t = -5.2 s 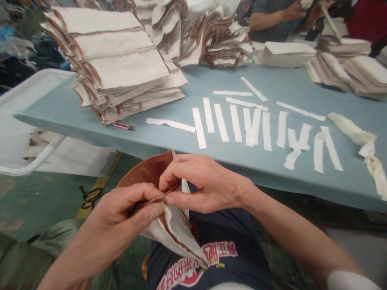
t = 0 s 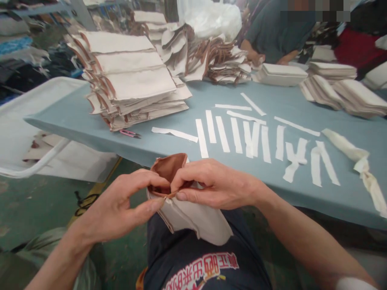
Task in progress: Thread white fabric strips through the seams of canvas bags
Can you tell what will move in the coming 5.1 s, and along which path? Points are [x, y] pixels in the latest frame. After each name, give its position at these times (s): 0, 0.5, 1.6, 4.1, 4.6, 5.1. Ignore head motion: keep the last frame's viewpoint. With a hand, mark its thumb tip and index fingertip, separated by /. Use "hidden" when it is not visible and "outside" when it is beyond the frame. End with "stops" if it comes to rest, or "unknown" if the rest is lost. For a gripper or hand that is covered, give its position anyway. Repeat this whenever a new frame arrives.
cream canvas bag with brown lining: [184, 209] [193, 224] [191, 218] [217, 212] [193, 199] [194, 209]
left hand: [159, 197]/[165, 190] [185, 194]/[182, 200] [180, 190]/[178, 199] unknown
right hand: [176, 198]/[177, 203] [189, 190]/[193, 190] [188, 179]/[187, 187] [206, 195]/[208, 191] [202, 191]/[202, 193] [194, 198]/[200, 192]

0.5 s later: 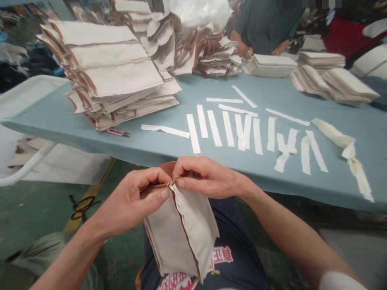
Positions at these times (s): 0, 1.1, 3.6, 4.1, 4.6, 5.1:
cream canvas bag with brown lining: [178, 222] [179, 216] [202, 208] [180, 196] [179, 207] [176, 216]
right hand: [174, 187]/[180, 187] [176, 176]/[175, 184] [191, 191]/[193, 187] [189, 187]/[189, 189] [179, 195]/[186, 188] [177, 193]/[183, 186]

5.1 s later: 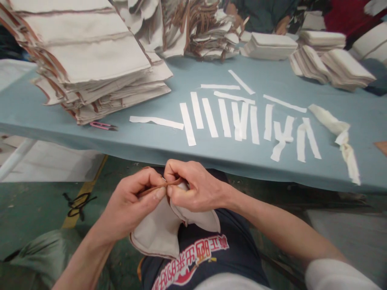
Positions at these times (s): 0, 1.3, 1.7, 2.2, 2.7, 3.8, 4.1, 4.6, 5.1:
cream canvas bag with brown lining: [169, 217] [166, 203] [168, 211] [176, 206] [186, 206] [174, 213] [175, 219] [179, 227] [174, 219]
left hand: [166, 189]/[160, 197] [130, 207]/[116, 229] [156, 201]/[164, 200] [167, 183]/[175, 194] [167, 183]/[175, 195] [160, 185]/[167, 198] [163, 200]/[162, 207] [151, 197]/[152, 210] [149, 188]/[154, 199]
right hand: [170, 192]/[176, 185] [175, 211]/[190, 188] [167, 217]/[180, 199] [181, 188]/[180, 180] [172, 198]/[187, 176] [164, 193]/[182, 185] [159, 207]/[179, 193] [164, 202]/[172, 193] [163, 192]/[175, 191]

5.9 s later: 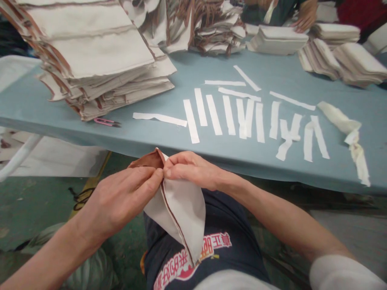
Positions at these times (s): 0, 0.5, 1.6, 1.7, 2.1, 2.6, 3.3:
cream canvas bag with brown lining: [175, 203] [179, 215] [155, 192] [153, 190] hidden hidden [182, 184]
white fabric strip: [160, 118] [160, 118] [160, 118] [160, 118] [160, 118] [147, 110] [175, 149]
left hand: [154, 185]/[166, 178] [154, 187]/[160, 181] [148, 181]/[154, 187] [148, 183]/[153, 188] unknown
right hand: [164, 176]/[174, 179] [162, 193]/[171, 186] [166, 189]/[161, 184] [168, 191]/[162, 184] [159, 133]/[159, 128] [150, 110]/[149, 114] [167, 140]/[180, 149]

